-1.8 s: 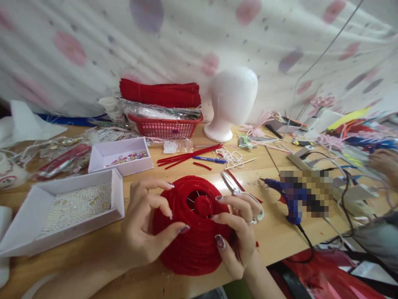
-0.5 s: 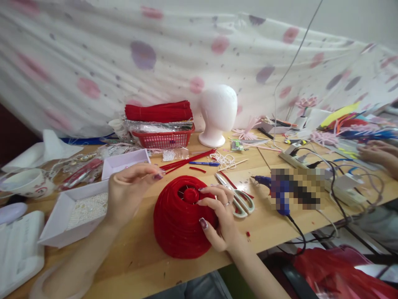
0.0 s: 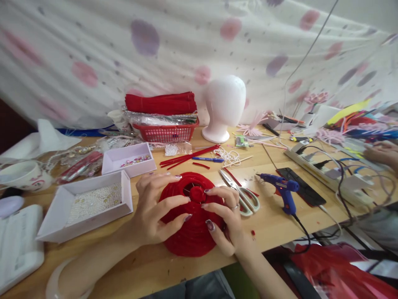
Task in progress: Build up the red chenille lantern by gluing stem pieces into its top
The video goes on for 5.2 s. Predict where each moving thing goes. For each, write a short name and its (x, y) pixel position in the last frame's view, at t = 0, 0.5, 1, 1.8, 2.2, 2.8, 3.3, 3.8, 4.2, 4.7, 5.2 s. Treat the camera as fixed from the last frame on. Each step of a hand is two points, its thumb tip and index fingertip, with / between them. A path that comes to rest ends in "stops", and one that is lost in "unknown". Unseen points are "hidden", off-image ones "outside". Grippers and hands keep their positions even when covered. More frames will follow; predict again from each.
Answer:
left hand: (182, 207)/(186, 202) (182, 210)/(189, 205) (182, 209)/(186, 203) (182, 209)/(180, 192) (182, 210)/(181, 190) (178, 208)/(182, 196) (177, 208)/(183, 200) (176, 209)/(182, 201) (176, 209)/(184, 201) stops
right hand: (212, 221)/(204, 209) (212, 221)/(206, 207) (211, 219)/(206, 206) (212, 219)/(204, 205) (212, 219)/(205, 205) (212, 218)/(205, 205) (213, 218)/(206, 206) (213, 218)/(209, 206) (214, 218)/(212, 205) (220, 196)/(219, 188) (240, 176)/(230, 184)

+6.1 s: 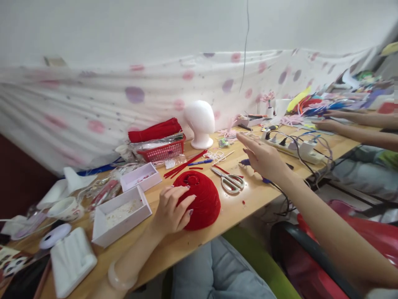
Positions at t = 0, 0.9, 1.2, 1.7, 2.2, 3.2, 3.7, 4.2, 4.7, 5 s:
red chenille lantern: (198, 200) (200, 199) (200, 199) (195, 197) (194, 196) (193, 195) (195, 194) (197, 192) stops
left hand: (186, 206)/(194, 197) (260, 273)/(268, 258) (211, 245)/(221, 246) (196, 215)/(170, 189) (198, 218)/(171, 197) (179, 214)/(180, 209) (196, 218)/(170, 197) (198, 215)/(174, 194) (165, 202)/(154, 191) (163, 190)/(159, 180)
right hand: (242, 149)/(233, 141) (223, 226)/(242, 240) (244, 189)/(235, 189) (204, 197)/(204, 197) (204, 195)/(204, 197) (239, 183)/(236, 195) (229, 189)/(227, 191) (219, 195)/(216, 195) unknown

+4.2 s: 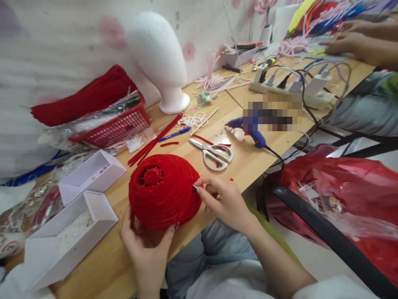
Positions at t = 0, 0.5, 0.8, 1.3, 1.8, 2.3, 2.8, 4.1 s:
red chenille lantern: (165, 192) (168, 190) (168, 190) (168, 190) (164, 195) (166, 195) (162, 182) (162, 182)
longer red chenille stem piece: (202, 139) (202, 139) (202, 139) (202, 139) (202, 139) (202, 139) (202, 139) (207, 107)
left hand: (174, 217)/(131, 201) (117, 221)/(100, 204) (101, 211)/(100, 188) (100, 185)/(101, 162) (91, 215)/(82, 187) (98, 202)/(100, 180) (85, 200)/(105, 181) (149, 154)/(149, 149)

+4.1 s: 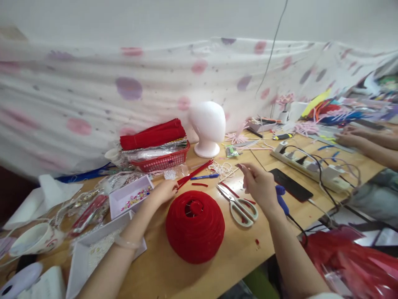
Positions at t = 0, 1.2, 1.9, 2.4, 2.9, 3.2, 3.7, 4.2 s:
short red chenille stem piece: (200, 184) (200, 184) (200, 184) (200, 185) (193, 213) (194, 229) (188, 229) (184, 240)
longer red chenille stem piece: (239, 167) (213, 199) (235, 177) (233, 180) stops
left hand: (183, 190)/(182, 184) (211, 195)/(217, 190) (189, 167)/(186, 182) (200, 188)/(200, 182) (182, 216)/(189, 222) (178, 237)/(188, 232) (186, 245)/(176, 215) (193, 258)/(181, 224)
right hand: (240, 164)/(237, 170) (223, 202)/(219, 203) (242, 184)/(240, 181) (234, 189)/(231, 189) (203, 212)/(198, 208) (210, 238)/(197, 227) (202, 242)/(193, 230) (200, 253)/(184, 236)

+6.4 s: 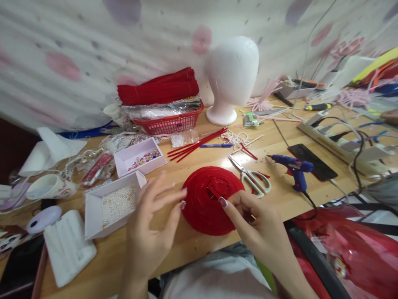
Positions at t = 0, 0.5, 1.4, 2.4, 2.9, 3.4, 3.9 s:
short red chenille stem piece: (215, 194) (213, 192) (211, 191) (209, 191) stops
left hand: (177, 203)/(181, 192) (203, 188)/(214, 179) (201, 188)/(217, 180) (200, 191)/(212, 177) (199, 189)/(213, 180) stops
right hand: (224, 202)/(231, 220) (215, 201)/(220, 219) (219, 202)/(215, 198) (219, 202)/(209, 194) (222, 207)/(206, 196) (222, 208)/(209, 199) (224, 204)/(209, 198)

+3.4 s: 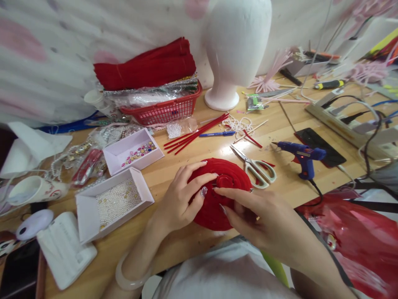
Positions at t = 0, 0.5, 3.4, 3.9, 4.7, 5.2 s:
right hand: (228, 207)/(212, 197) (229, 203)/(212, 197) (225, 200)/(215, 193) stops

